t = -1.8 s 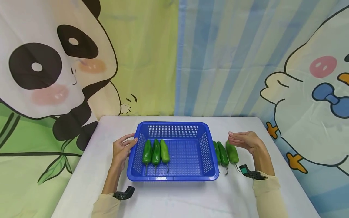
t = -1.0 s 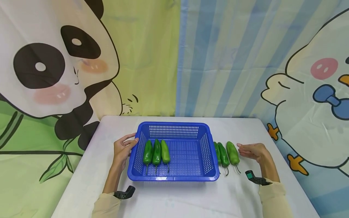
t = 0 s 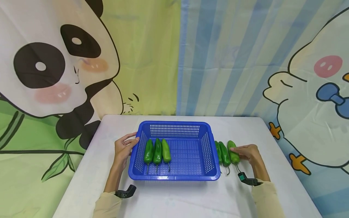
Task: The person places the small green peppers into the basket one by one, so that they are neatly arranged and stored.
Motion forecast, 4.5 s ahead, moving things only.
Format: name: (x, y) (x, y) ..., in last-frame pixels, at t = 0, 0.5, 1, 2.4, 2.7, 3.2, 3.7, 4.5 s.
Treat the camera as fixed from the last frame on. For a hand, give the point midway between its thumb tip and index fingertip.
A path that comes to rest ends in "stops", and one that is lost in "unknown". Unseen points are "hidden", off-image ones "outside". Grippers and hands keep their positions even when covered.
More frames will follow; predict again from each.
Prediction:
light green pepper: (233, 153) (234, 152) (233, 152) (233, 141) (231, 139) (225, 136) (214, 135) (204, 136)
right hand: (234, 151) (234, 151) (234, 151) (233, 140) (232, 137) (226, 133) (214, 132) (203, 133)

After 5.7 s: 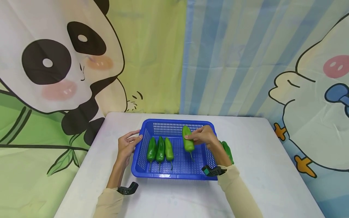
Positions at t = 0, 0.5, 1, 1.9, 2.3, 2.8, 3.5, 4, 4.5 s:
light green pepper: (188, 139) (183, 141) (180, 144) (177, 147) stops
right hand: (186, 138) (181, 139) (179, 142) (176, 144) (176, 144) (176, 145) (179, 142) (183, 138) (188, 135)

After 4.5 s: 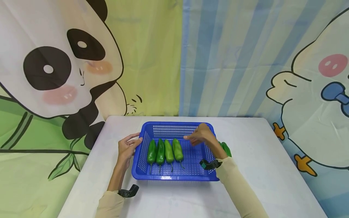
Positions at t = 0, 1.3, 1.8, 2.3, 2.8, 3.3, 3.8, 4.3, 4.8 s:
right hand: (187, 137) (218, 130) (232, 135) (235, 145) (232, 150) (229, 151) (228, 152) (229, 152) (231, 151)

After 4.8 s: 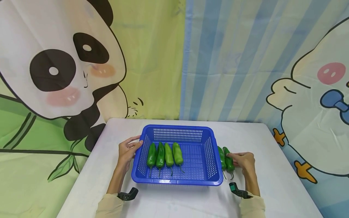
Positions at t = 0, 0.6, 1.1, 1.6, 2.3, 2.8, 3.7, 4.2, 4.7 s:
dark green pepper: (228, 160) (230, 159) (231, 156) (231, 155) (231, 155) (231, 155) (230, 152) (230, 150) (228, 147)
right hand: (231, 156) (234, 156) (234, 154) (233, 153) (233, 153) (233, 152) (231, 150) (232, 147) (230, 144)

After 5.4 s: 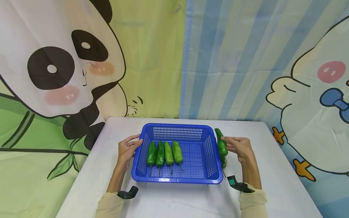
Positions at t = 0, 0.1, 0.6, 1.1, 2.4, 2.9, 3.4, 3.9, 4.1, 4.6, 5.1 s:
dark green pepper: (221, 143) (220, 143) (213, 142) (203, 143) (189, 147) (187, 150) (185, 152) stops
right hand: (223, 139) (222, 139) (214, 138) (204, 139) (190, 142) (187, 145) stops

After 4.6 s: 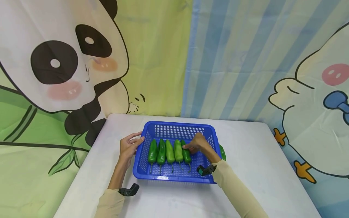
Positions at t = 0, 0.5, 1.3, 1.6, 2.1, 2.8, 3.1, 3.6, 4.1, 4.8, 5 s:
right hand: (186, 147) (187, 145) (189, 145) (190, 144) (194, 141) (205, 136) (212, 133) (223, 136) (229, 142) (227, 150) (225, 152)

